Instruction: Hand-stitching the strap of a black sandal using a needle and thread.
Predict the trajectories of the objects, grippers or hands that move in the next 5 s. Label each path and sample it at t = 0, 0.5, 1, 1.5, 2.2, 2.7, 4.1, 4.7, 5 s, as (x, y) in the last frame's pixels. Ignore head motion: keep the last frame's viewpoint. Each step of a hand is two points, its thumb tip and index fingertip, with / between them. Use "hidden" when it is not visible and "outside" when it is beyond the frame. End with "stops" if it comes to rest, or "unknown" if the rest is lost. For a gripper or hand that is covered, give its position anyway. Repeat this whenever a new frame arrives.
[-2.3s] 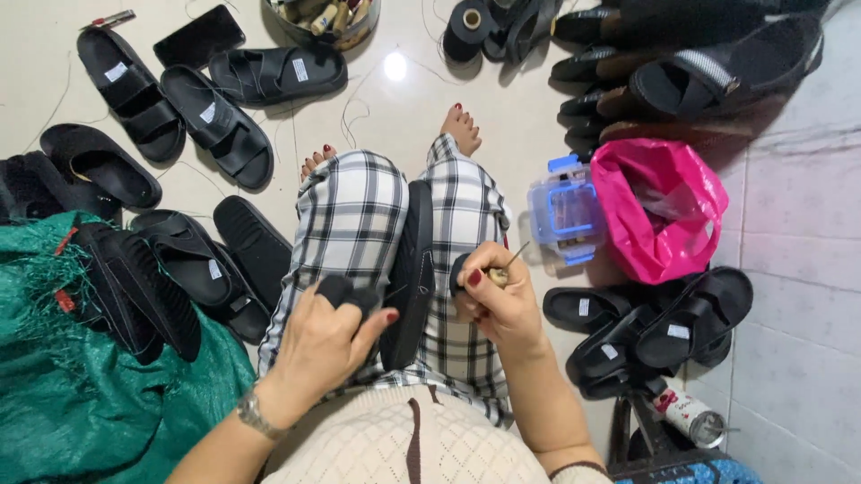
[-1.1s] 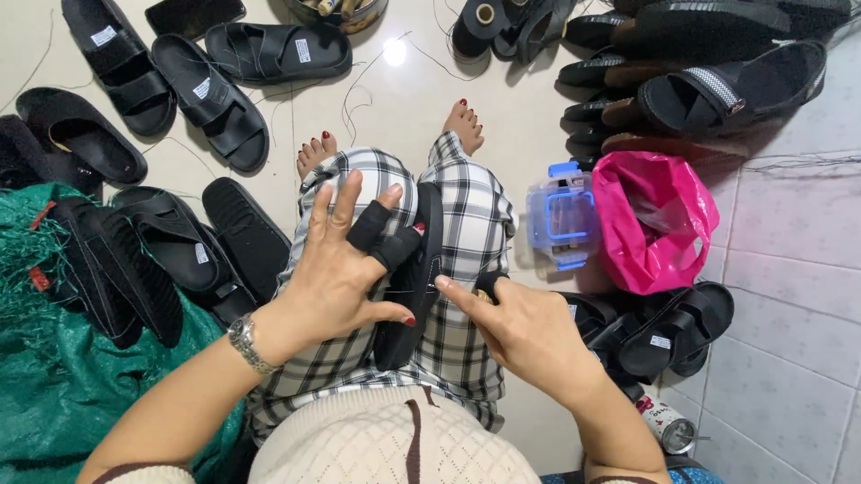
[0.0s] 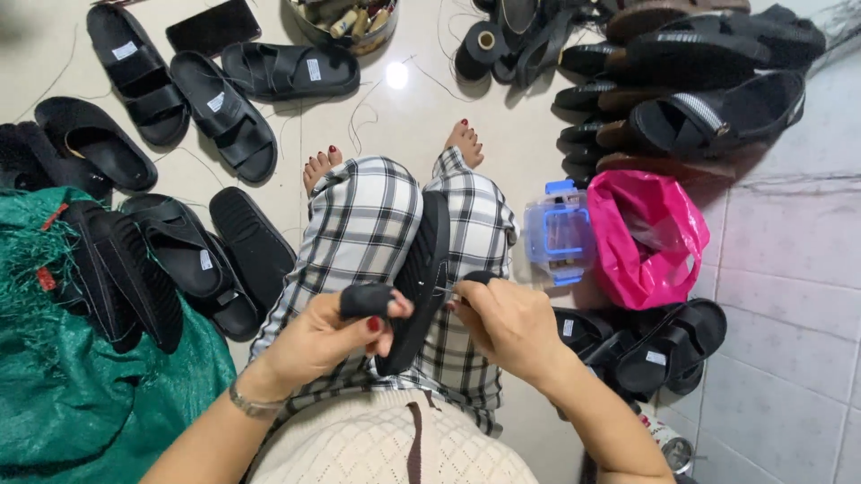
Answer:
wooden-handled stitching awl: (464, 298) (473, 304) (489, 314) (473, 297) (522, 304) (512, 272) (472, 286) (470, 288) (464, 289)
thin stitching thread: (430, 288) (425, 289) (441, 287) (422, 280) (439, 287) (439, 280) (435, 267) (429, 275) (422, 279)
left hand: (385, 326)/(403, 311) (425, 319)/(401, 305) (423, 303)/(401, 245) (385, 303)/(380, 283) (398, 379)/(433, 348) (388, 342)/(349, 363) (423, 321)/(419, 235) (394, 331)/(392, 317) (409, 296)/(410, 283)
right hand: (457, 305)/(462, 293) (477, 305)/(449, 293) (459, 312)/(462, 287) (469, 291)/(461, 281) (496, 313)/(485, 320) (474, 263)/(476, 271) (475, 305)/(445, 267) (463, 294)/(471, 291) (463, 295)/(460, 282)

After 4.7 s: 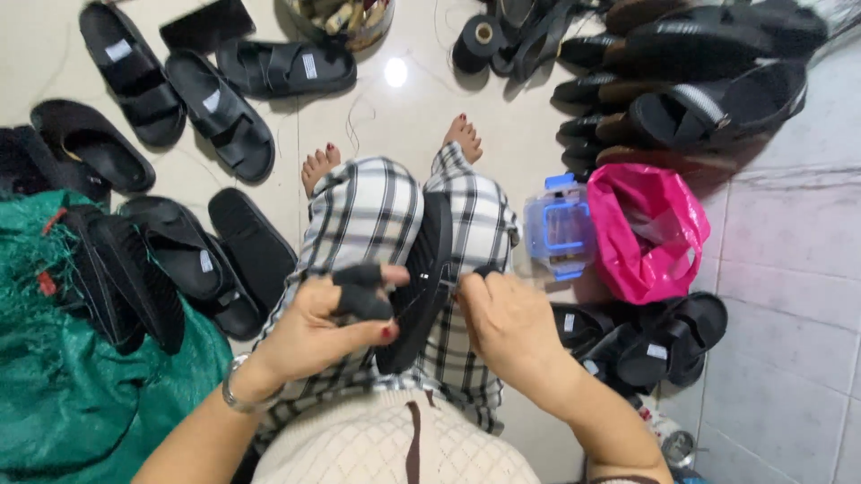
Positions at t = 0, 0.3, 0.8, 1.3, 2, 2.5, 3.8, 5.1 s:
wooden-handled stitching awl: (470, 290) (463, 292) (473, 288) (552, 345) (488, 323) (589, 309) (463, 275) (482, 299)
thin stitching thread: (428, 280) (421, 283) (424, 278) (463, 289) (445, 282) (430, 277) (426, 287) (436, 286)
left hand: (394, 336)/(392, 322) (409, 300)/(409, 287) (404, 296)/(400, 280) (418, 311)/(401, 268) (414, 311)/(398, 272) (287, 244)/(271, 274) (397, 353)/(362, 367) (412, 330)/(417, 221)
right hand: (463, 296)/(470, 293) (463, 298)/(459, 285) (479, 286)/(454, 279) (531, 353)/(513, 304) (491, 311)/(475, 291) (570, 291)/(553, 262) (407, 268)/(442, 231) (483, 310)/(450, 286)

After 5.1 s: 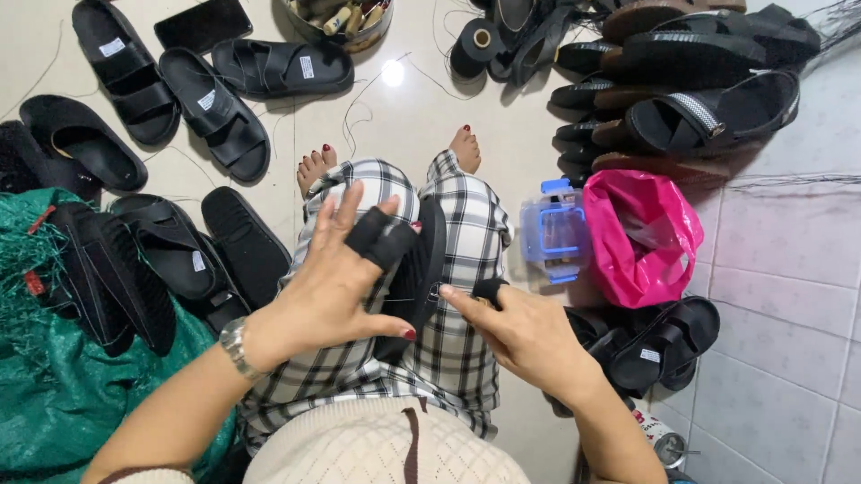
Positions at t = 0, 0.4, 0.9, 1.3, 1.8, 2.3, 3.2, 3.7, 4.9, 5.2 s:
wooden-handled stitching awl: (479, 304) (477, 302) (474, 305) (463, 306) (456, 301) (463, 318) (494, 346) (711, 310) (506, 296) (519, 309)
thin stitching thread: (433, 290) (433, 290) (433, 290) (433, 290) (414, 292) (419, 297) (453, 311) (434, 293) stops
left hand: (407, 334)/(415, 224) (409, 326)/(424, 228) (425, 324)/(383, 273) (420, 324)/(378, 271) (376, 340)/(395, 331) (418, 332)/(397, 329) (427, 326)/(425, 276) (230, 246)/(196, 260) (373, 358)/(356, 367) (226, 258)/(194, 245)
right hand: (480, 314)/(447, 290) (480, 314)/(446, 287) (486, 324)/(445, 290) (460, 309)/(437, 286) (465, 318)/(456, 302) (468, 330)/(444, 310) (479, 355)/(488, 349) (708, 290)/(729, 262) (480, 285)/(485, 287) (506, 315)/(487, 277)

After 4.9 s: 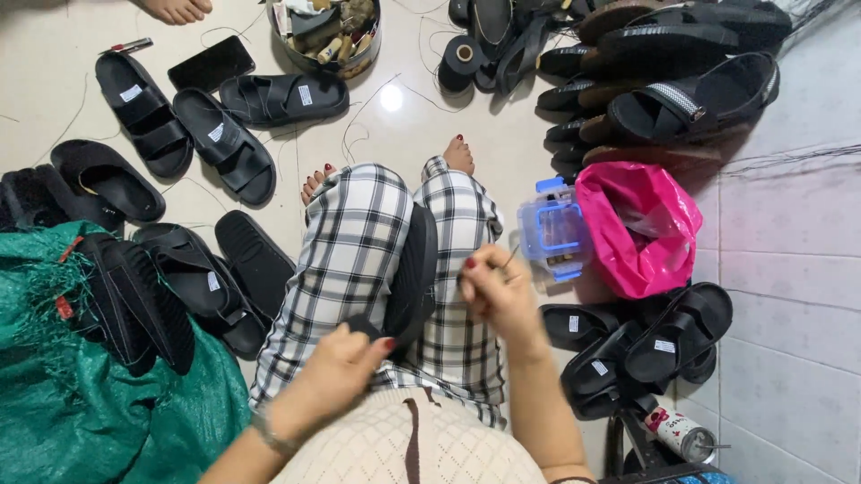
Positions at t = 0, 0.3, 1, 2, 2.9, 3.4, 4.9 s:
wooden-handled stitching awl: (498, 276) (512, 288) (484, 282) (469, 284) (550, 311) (530, 313) (504, 265)
thin stitching thread: (433, 290) (430, 289) (435, 281) (417, 274) (455, 279) (445, 288) (433, 290)
left hand: (379, 349)/(363, 360) (238, 264)/(208, 254) (421, 317)/(405, 253) (409, 309)/(389, 262) (419, 304)/(389, 259) (428, 307)/(408, 256) (399, 349)/(366, 366)
right hand: (472, 267)/(477, 269) (501, 296)/(479, 260) (502, 293)/(447, 270) (456, 286)/(441, 270) (548, 335)/(514, 280) (486, 321)/(470, 320) (478, 254)/(474, 271)

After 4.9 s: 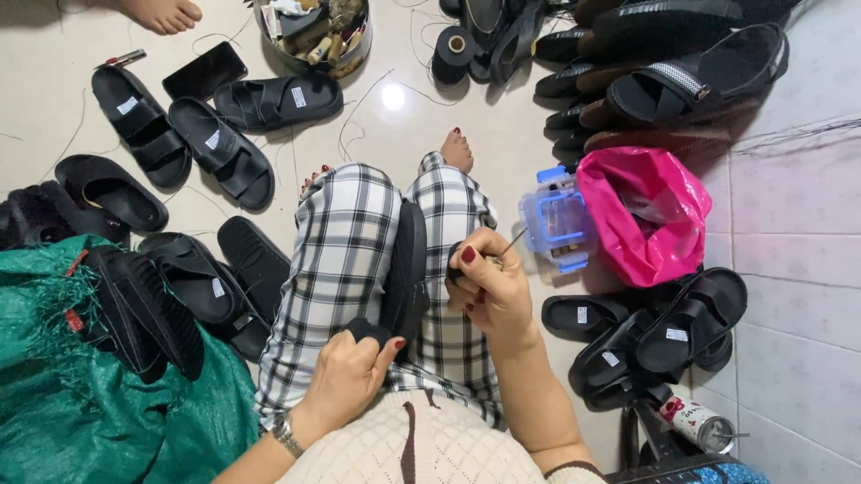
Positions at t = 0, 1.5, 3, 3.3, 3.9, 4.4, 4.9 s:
black sandal: (405, 280) (391, 286) (384, 283) (387, 285) (383, 283) (393, 274) (396, 275)
wooden-handled stitching awl: (492, 262) (506, 262) (519, 256) (519, 256) (511, 265) (519, 266) (521, 263)
thin stitching thread: (425, 290) (436, 286) (434, 278) (436, 280) (444, 287) (447, 271) (445, 270)
left hand: (397, 350)/(365, 369) (385, 293)/(355, 289) (387, 295)/(352, 297) (391, 292)/(354, 296) (390, 295)/(365, 293) (406, 286)/(391, 278) (409, 277)/(390, 280)
right hand: (465, 252)/(463, 269) (480, 253)/(474, 267) (505, 236)/(492, 248) (505, 240)/(495, 249) stops

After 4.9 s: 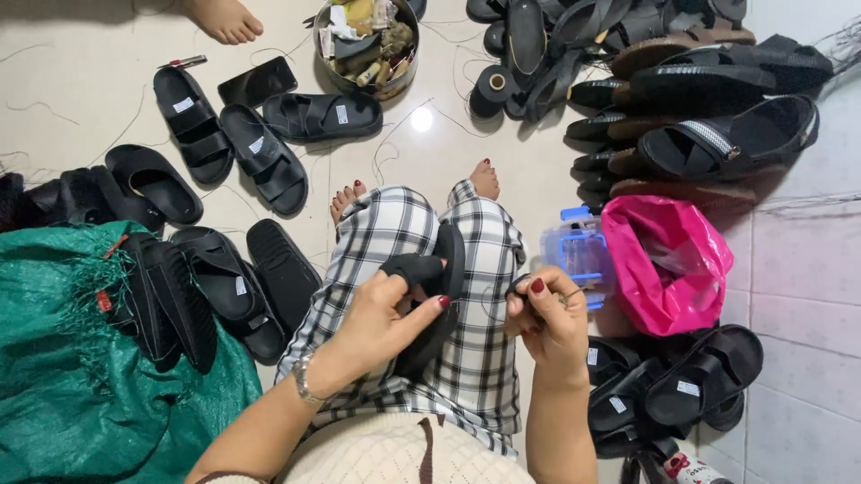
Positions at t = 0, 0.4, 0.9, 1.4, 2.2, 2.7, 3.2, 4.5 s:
wooden-handled stitching awl: (552, 301) (528, 313) (525, 320) (492, 314) (492, 314) (496, 317) (616, 378) (587, 344)
thin stitching thread: (478, 298) (466, 294) (473, 285) (457, 296) (457, 304) (461, 305) (468, 308) (473, 302)
left hand: (445, 302)/(426, 302) (443, 311)/(430, 306) (448, 297)/(432, 289) (427, 325)/(409, 334) (436, 334)/(430, 288) (439, 334)/(434, 280) (443, 333)/(407, 333) (441, 328)/(415, 305)
right hand: (536, 282)/(523, 287) (498, 304)/(516, 263) (491, 301)/(499, 274) (457, 308)/(468, 268) (477, 309)/(481, 312) (484, 311)/(491, 316) (557, 362)/(571, 338) (568, 356)/(557, 318)

